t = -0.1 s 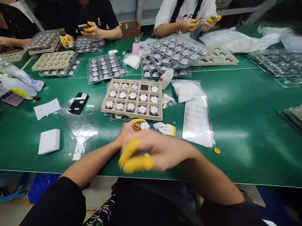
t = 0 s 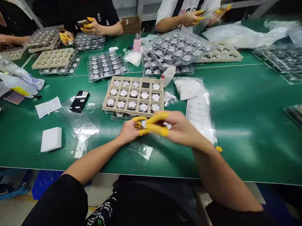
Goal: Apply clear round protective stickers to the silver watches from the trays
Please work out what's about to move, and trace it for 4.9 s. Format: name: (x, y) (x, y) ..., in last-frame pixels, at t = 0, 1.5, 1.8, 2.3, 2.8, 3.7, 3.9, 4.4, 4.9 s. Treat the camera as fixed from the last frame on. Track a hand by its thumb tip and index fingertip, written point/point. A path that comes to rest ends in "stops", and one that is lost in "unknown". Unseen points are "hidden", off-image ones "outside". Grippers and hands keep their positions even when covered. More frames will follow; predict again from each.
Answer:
small white wiping cloth: (168, 126) (172, 110) (178, 115) (179, 108) (186, 119) (186, 116) (186, 115) (185, 114) (152, 129)
right hand: (148, 133)/(145, 134) (181, 109)/(184, 106) (185, 113)/(184, 109) (182, 113)/(184, 112) (197, 124)/(197, 123) (193, 118)/(193, 117) (190, 116)/(192, 115) (191, 114)/(194, 113) (150, 127)/(147, 127)

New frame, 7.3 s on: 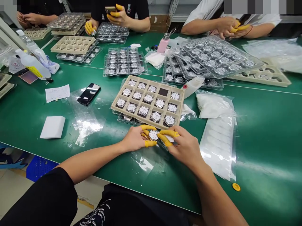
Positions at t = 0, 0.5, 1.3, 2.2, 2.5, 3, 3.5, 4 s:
silver watch with white dial: (153, 135) (154, 136) (155, 137) (159, 146) (160, 150) (153, 133) (152, 132) hidden
small white wiping cloth: (169, 138) (167, 135) (174, 136) (175, 142) (176, 141) (182, 134) stops
left hand: (156, 146)/(156, 130) (155, 148)/(156, 131) (156, 147)/(157, 132) (157, 152)/(160, 142) (159, 157)/(163, 144) (156, 144)/(155, 128) (156, 143)/(153, 127) (153, 143)/(153, 128)
right hand: (164, 138)/(157, 135) (162, 137)/(157, 135) (169, 134)/(167, 131) (167, 140)/(165, 140) (170, 135)/(169, 138) (163, 135)/(162, 134) (185, 141)/(181, 141) (196, 157)/(179, 154)

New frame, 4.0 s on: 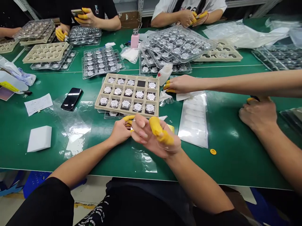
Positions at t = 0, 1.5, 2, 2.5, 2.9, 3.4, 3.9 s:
right hand: (155, 131)/(151, 133) (139, 126)/(142, 123) (148, 115)/(148, 117) (134, 128)/(139, 127) (142, 118)/(142, 126) (154, 120)/(155, 120) (144, 124)/(148, 120)

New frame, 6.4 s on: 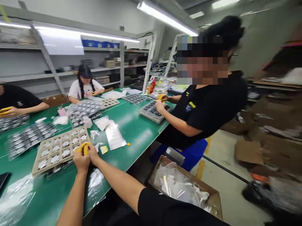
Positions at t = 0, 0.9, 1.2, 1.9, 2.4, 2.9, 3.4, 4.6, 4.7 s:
silver watch with white dial: hidden hidden (104, 155) (93, 156) (92, 156) (76, 135) hidden (78, 136) (78, 136)
silver watch with white dial: (69, 139) (69, 139) (69, 139) (69, 139) (69, 139) (69, 139) (69, 137) (85, 161) (85, 161)
small white wiping cloth: (98, 146) (98, 146) (98, 146) (98, 146) (98, 146) (98, 146) (98, 146) (103, 154) (103, 154)
left hand: (86, 146)/(86, 144) (88, 172)/(89, 170) (92, 164)/(91, 161) (93, 162)/(93, 155) (90, 162)/(91, 159) (89, 165)/(93, 161) (89, 162)/(92, 161) (89, 164)/(85, 158) (89, 164)/(85, 158)

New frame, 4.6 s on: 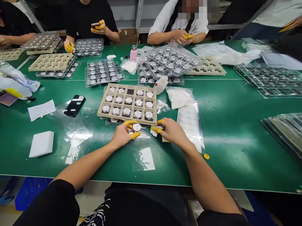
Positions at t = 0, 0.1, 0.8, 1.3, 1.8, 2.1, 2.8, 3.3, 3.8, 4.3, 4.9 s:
silver watch with white dial: (137, 127) (137, 127) (138, 129) (139, 130) (139, 130) (138, 132) (142, 139) (145, 140) (144, 139) (140, 130) (140, 131)
small white wiping cloth: (155, 131) (156, 131) (148, 128) (152, 130) (151, 131) (154, 128) (160, 123) (163, 133) (163, 131) (159, 129) (159, 129)
left hand: (141, 135)/(137, 123) (140, 135)/(137, 123) (142, 138)/(140, 125) (141, 138)/(140, 125) (142, 140)/(141, 126) (142, 140)/(141, 127) (143, 143)/(148, 138) (144, 144)/(148, 137) (144, 144)/(146, 134) (144, 139)/(141, 126) (144, 140)/(142, 126)
right hand: (156, 128)/(158, 127) (158, 128)/(158, 129) (143, 130)/(139, 132) (141, 129)/(140, 129) (141, 130)/(141, 130) (141, 130)/(141, 130) (150, 131)/(146, 129) (153, 134)/(152, 134) (154, 132)/(153, 134) (160, 127)/(159, 127) (141, 131)/(142, 130)

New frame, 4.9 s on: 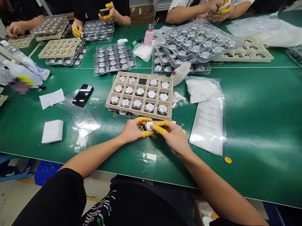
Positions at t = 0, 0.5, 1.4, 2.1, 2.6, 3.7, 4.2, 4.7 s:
silver watch with white dial: (150, 126) (150, 126) (150, 126) (150, 128) (150, 128) (142, 81) stops
silver watch with white dial: (132, 80) (132, 80) (132, 80) (132, 80) (132, 80) (132, 80) (130, 81) (152, 131)
right hand: (152, 126)/(153, 125) (151, 127)/(152, 125) (162, 118)/(160, 121) (148, 128)/(152, 131) (152, 128)/(158, 126) (139, 82)/(141, 79) (129, 81)/(131, 78) (149, 131)/(157, 128)

